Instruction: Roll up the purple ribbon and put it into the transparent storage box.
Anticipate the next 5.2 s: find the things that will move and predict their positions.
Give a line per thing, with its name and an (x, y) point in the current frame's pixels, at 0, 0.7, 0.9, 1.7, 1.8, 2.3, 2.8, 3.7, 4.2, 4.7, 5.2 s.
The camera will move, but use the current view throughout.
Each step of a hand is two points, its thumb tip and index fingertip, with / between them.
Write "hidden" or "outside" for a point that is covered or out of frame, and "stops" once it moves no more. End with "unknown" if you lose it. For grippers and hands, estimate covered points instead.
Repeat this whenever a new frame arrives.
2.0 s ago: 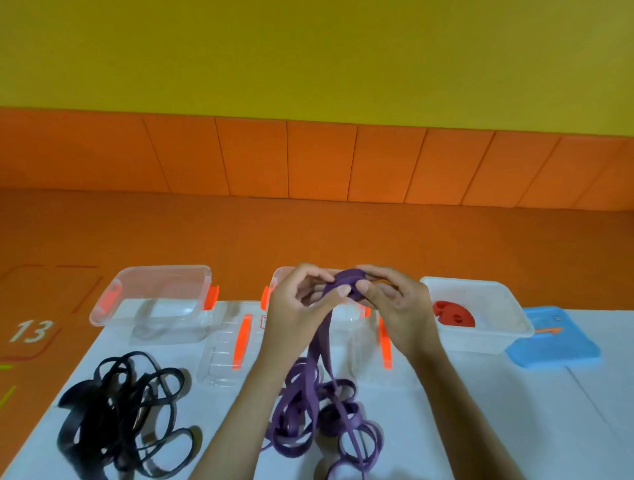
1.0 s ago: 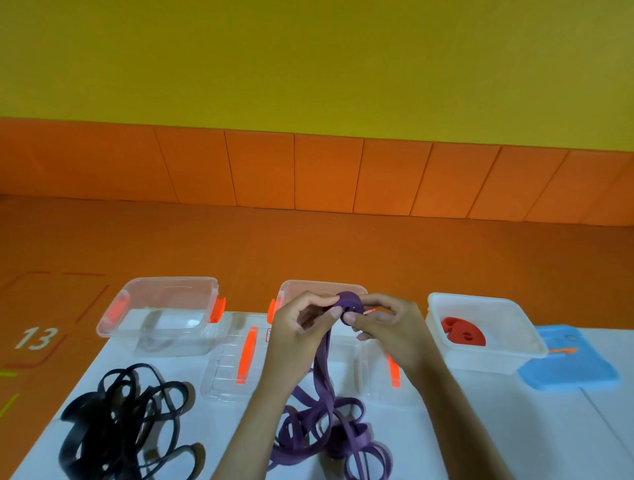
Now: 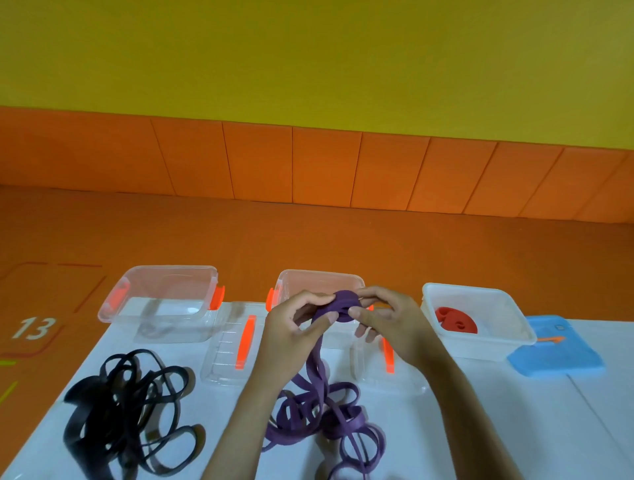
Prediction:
purple ribbon: (342, 306) (345, 283) (342, 281) (346, 278) (346, 280) (342, 311) (349, 305) (352, 280) (350, 286) (347, 304) (344, 302)
left hand: (335, 313)/(334, 301) (336, 283)/(330, 271) (333, 278)/(333, 260) (339, 273)/(337, 259) (340, 275)/(327, 270) (340, 308)/(329, 297) (344, 305)/(332, 284) (345, 284)/(338, 259) (341, 292)/(335, 268) (342, 307)/(333, 283) (335, 297)/(330, 283)
right hand: (349, 305)/(349, 296) (354, 285)/(350, 279) (341, 292)/(340, 287) (354, 267)/(351, 261) (353, 269)/(350, 266) (350, 303)/(347, 297) (361, 304)/(359, 293) (368, 283)/(358, 271) (360, 294)/(360, 280) (361, 297)/(358, 291) (351, 300)/(353, 286)

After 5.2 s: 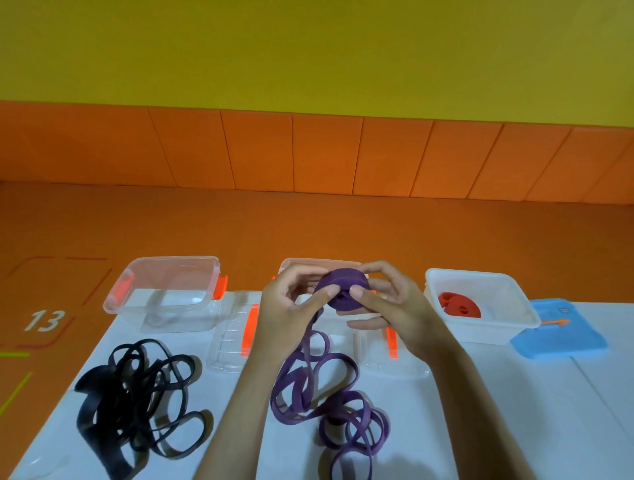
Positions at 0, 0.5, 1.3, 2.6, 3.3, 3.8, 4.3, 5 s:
purple ribbon: (344, 289) (338, 293) (347, 286) (346, 304) (333, 308) (323, 307) (334, 274) (351, 297)
left hand: (335, 284)/(330, 270) (330, 289)/(323, 268) (338, 280)/(333, 261) (333, 290)/(337, 286) (321, 309)/(318, 302) (317, 311)/(310, 295) (315, 281)/(313, 254) (334, 298)/(334, 281)
right hand: (351, 287)/(353, 273) (345, 294)/(346, 283) (354, 284)/(352, 280) (352, 282)/(350, 290) (337, 302)/(341, 297) (336, 306)/(336, 302) (336, 283)/(343, 277) (345, 313)/(350, 281)

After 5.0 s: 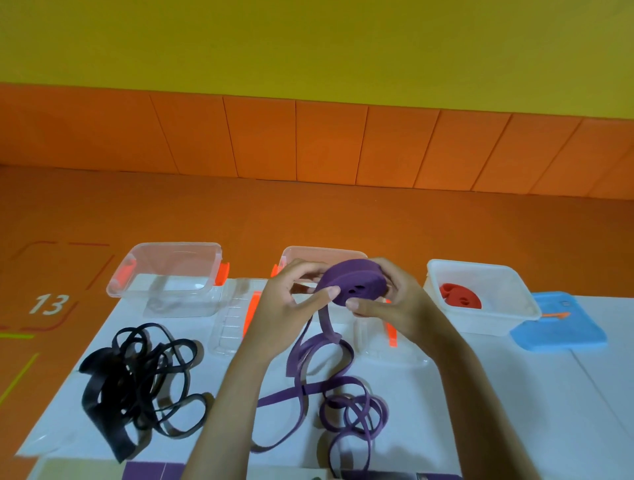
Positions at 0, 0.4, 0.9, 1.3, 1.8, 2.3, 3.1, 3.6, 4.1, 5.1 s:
purple ribbon: (353, 283) (364, 278) (356, 290) (348, 311) (331, 309) (341, 287) (376, 288) (401, 280) (440, 286) (331, 288)
left hand: (336, 283)/(337, 268) (344, 289)/(338, 266) (338, 291)/(332, 278) (338, 299)/(335, 283) (318, 313)/(316, 291) (324, 299)/(313, 276) (365, 280)/(357, 261) (400, 275)/(396, 249) (438, 283)/(431, 259) (322, 283)/(316, 269)
right hand: (346, 300)/(352, 268) (371, 290)/(371, 278) (353, 309)/(354, 278) (340, 328)/(347, 287) (336, 301)/(332, 285) (358, 280)/(352, 273) (382, 287)/(380, 270) (405, 291)/(403, 272) (447, 279)/(442, 266) (340, 277)/(332, 260)

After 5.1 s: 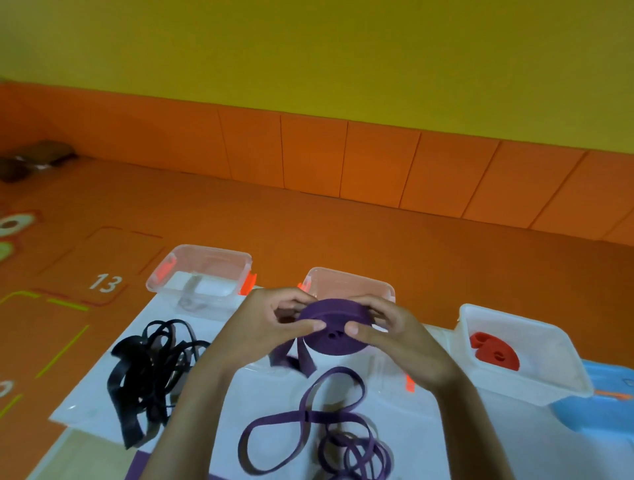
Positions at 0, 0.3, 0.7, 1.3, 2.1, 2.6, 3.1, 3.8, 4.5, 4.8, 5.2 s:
purple ribbon: (335, 327) (261, 325) (255, 328) (331, 335) (360, 307) (365, 313) (358, 326) (363, 342) (368, 319) (368, 312) (369, 319)
left hand: (326, 320)/(324, 304) (248, 312)/(253, 302) (195, 337)/(194, 351) (241, 367)/(248, 352) (268, 328)/(264, 321) (322, 328)/(309, 281) (346, 331)/(343, 318) (356, 338)/(357, 321) (352, 311)/(347, 296) (350, 295)/(345, 291) (352, 299)/(354, 285)
right hand: (346, 317)/(340, 297) (263, 305)/(260, 294) (272, 316)/(266, 303) (357, 326)/(353, 316) (371, 291)/(373, 283) (368, 305)/(369, 291) (364, 315)/(362, 301) (362, 335)/(362, 317) (378, 311)/(379, 301) (379, 305)/(379, 299) (377, 315)/(386, 293)

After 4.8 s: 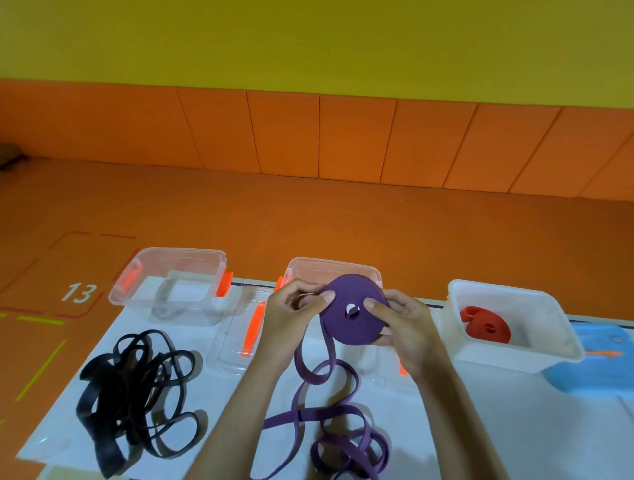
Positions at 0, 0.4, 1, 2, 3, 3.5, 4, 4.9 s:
purple ribbon: (353, 310) (355, 316) (351, 309) (369, 305) (334, 295) (332, 299) (331, 310) (333, 303)
left hand: (332, 293)/(326, 289) (335, 296)/(336, 281) (322, 305)/(326, 291) (341, 303)/(333, 292) (317, 293)/(310, 285) (319, 289)/(314, 284) (318, 305)/(313, 301) (321, 303)/(314, 293)
right hand: (364, 301)/(364, 293) (364, 312)/(372, 286) (355, 316)/(374, 284) (368, 314)/(391, 288) (352, 304)/(357, 297) (343, 309)/(345, 307) (341, 313)/(342, 316) (340, 309)/(344, 295)

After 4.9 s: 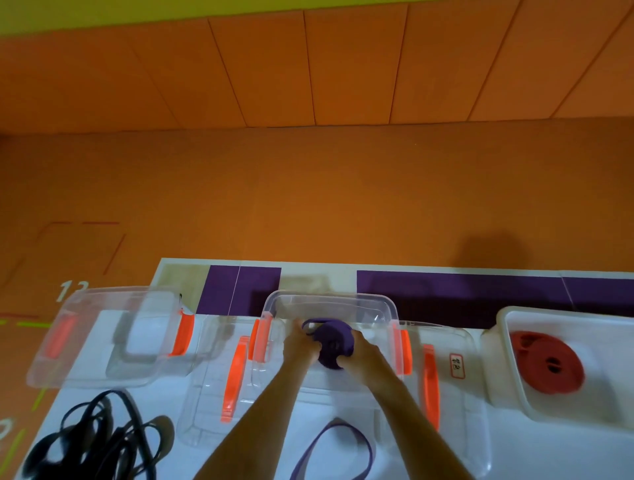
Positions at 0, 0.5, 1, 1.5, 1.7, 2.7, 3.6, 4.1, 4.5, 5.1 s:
purple ribbon: (333, 453) (333, 453) (333, 453) (333, 453) (332, 467) (335, 463) outside (356, 465) (362, 462) (364, 466)
left hand: (317, 342)/(308, 324) (295, 407)/(285, 392) (292, 422)/(283, 386) outside outside outside outside outside/(355, 449) outside outside
right hand: (342, 358)/(348, 331) (377, 430)/(364, 417) (402, 435)/(385, 424) outside outside outside outside outside outside outside

